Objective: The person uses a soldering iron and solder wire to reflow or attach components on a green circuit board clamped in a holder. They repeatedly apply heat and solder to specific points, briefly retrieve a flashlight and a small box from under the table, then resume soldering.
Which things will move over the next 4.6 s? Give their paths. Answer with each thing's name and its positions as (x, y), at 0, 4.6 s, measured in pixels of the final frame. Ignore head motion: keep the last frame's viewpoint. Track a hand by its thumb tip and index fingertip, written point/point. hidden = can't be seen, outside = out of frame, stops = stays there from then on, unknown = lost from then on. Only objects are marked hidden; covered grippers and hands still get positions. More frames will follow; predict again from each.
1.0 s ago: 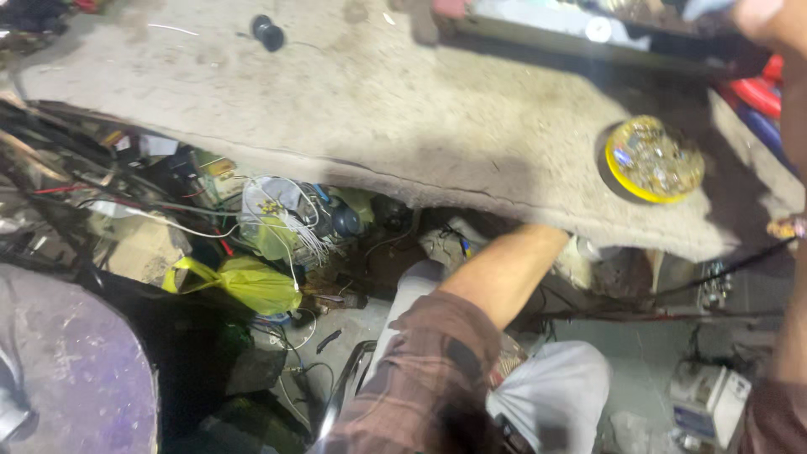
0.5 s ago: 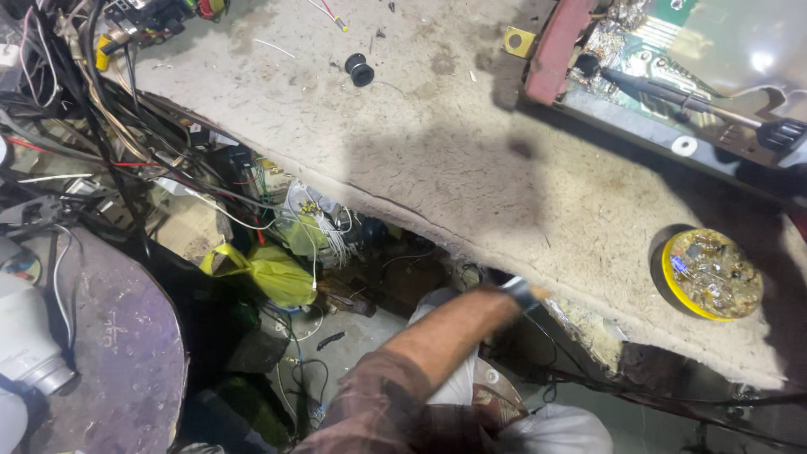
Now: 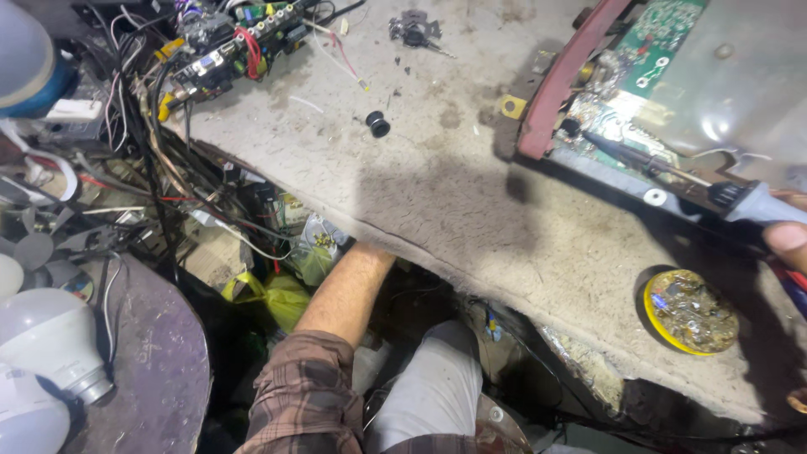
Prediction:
left hand: (426, 172)/(418, 169) outside
right hand: (754, 231)/(762, 210) (764, 205)/(758, 186)

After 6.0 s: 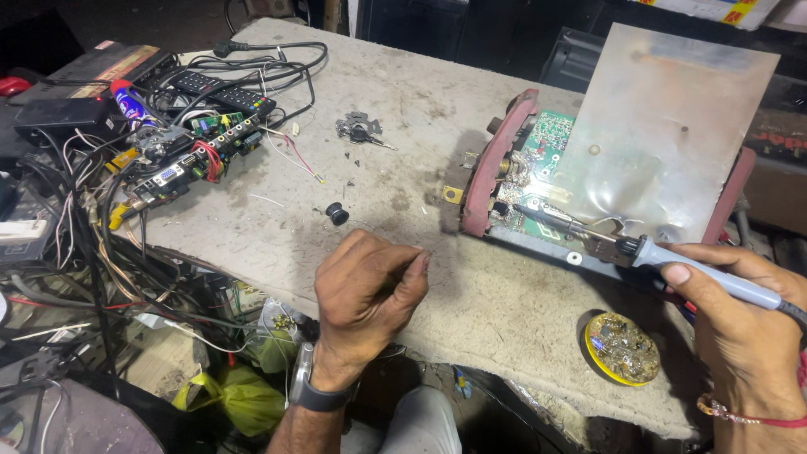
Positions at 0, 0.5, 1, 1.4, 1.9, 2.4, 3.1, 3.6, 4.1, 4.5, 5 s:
small green spool of solder wire: (393, 280) (412, 275) (418, 274) (420, 273) (422, 276) (426, 275) (442, 270) (464, 265) (470, 263) (475, 264) (480, 258)
left hand: (426, 259)/(415, 252) (442, 248)/(431, 247) (444, 249)/(434, 248) (445, 247)/(435, 247) (448, 250)/(435, 250) (450, 251)/(441, 251) (467, 249)/(456, 243) (484, 249)/(475, 248) (490, 248)/(478, 246) (494, 249)/(487, 242) (500, 247)/(491, 239)
right hand: (671, 270)/(679, 259) (670, 273)/(681, 262) (666, 278)/(678, 263) stops

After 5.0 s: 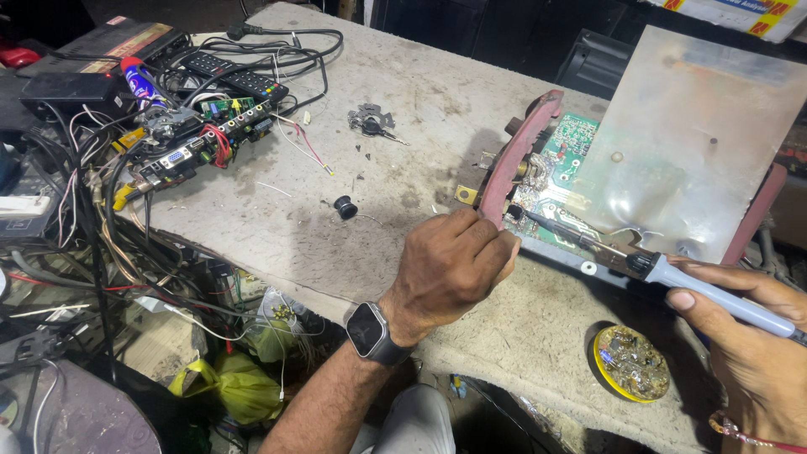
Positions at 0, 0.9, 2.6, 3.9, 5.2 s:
small green spool of solder wire: (493, 260) (498, 232) hidden (447, 266) (475, 259)
left hand: (514, 250)/(505, 240) (509, 226)/(500, 237) outside (476, 244)/(469, 237) (497, 246)/(488, 245)

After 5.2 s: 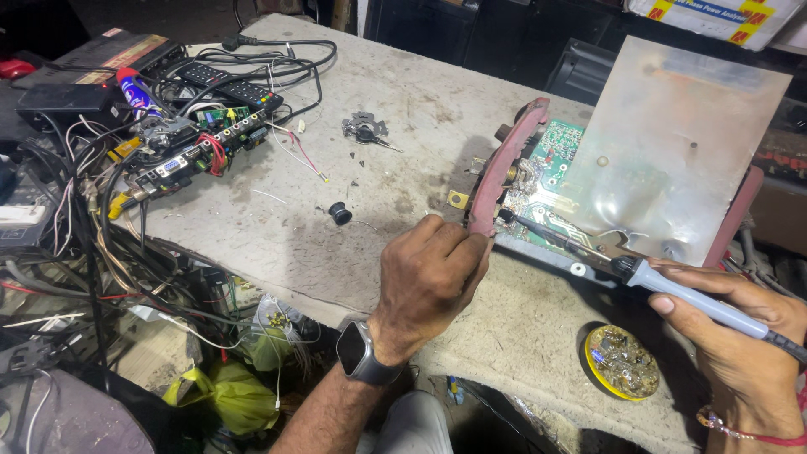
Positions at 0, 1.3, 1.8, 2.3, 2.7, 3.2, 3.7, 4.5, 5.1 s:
soldering iron with grey-blue handle: (625, 267) (626, 268) (628, 272) (656, 292) (662, 306) (648, 322) (654, 324) (657, 329) (644, 326)
small green spool of solder wire: (467, 262) (476, 257) (444, 66) (429, 110) (471, 142) (484, 141) stops
left hand: (488, 250)/(479, 249) (501, 241)/(494, 236) (491, 31)/(485, 37) (459, 104)/(451, 82) (494, 106)/(474, 116) (528, 144)/(530, 123) (531, 152)/(529, 152) (532, 153)/(528, 155) (532, 153)/(524, 157)
right hand: (659, 298)/(670, 283) (661, 302)/(669, 285) (660, 303)/(669, 283) (694, 325)/(702, 309) (697, 346)/(707, 331) (672, 357)/(690, 353) (685, 359)/(697, 356) (691, 366)/(702, 361) (675, 369)/(688, 353)

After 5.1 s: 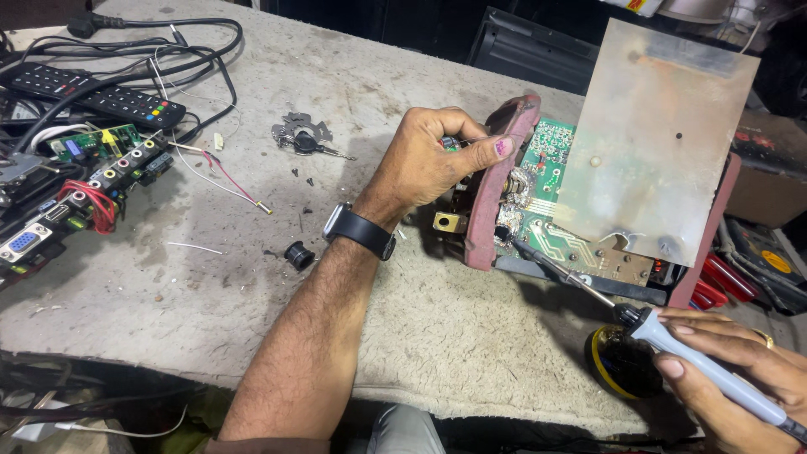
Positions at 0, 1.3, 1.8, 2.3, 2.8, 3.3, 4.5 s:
soldering iron with grey-blue handle: (630, 317) (615, 335) (620, 330) (647, 291) (658, 264) (659, 225) hidden
right hand: (667, 356)/(677, 339) (644, 369)/(664, 352) (650, 369)/(667, 347) (690, 330)/(693, 303) (718, 292)/(712, 265) (733, 231)/(698, 213) unknown

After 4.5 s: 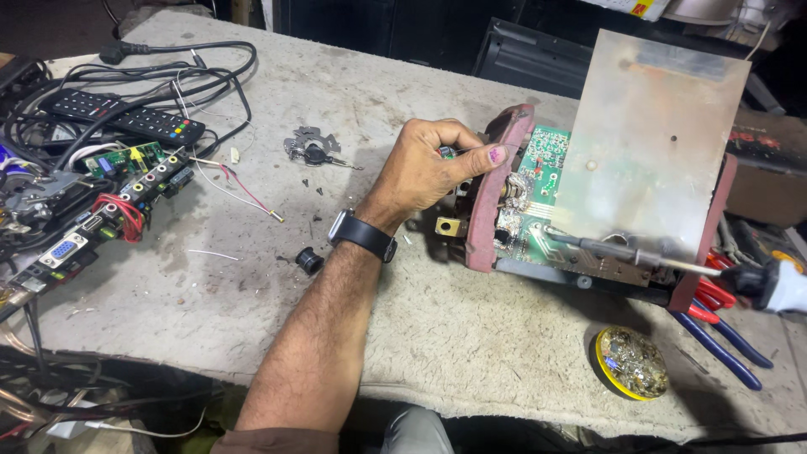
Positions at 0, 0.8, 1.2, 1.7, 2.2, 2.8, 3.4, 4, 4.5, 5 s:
soldering iron with grey-blue handle: hidden (610, 330) (607, 330) (616, 321) (616, 322) (613, 319) (605, 291) (603, 276) stops
small green spool of solder wire: (448, 153) (445, 154) (445, 155) (449, 173) (444, 171) (442, 161) (434, 238) (442, 271) (449, 273) (451, 270)
left hand: (499, 158)/(489, 163) (495, 159)/(485, 164) (493, 156)/(486, 161) (475, 145)/(474, 157) (472, 145)/(473, 156) (472, 145)/(475, 150) (479, 226)/(482, 215) (471, 255)/(470, 248) stops

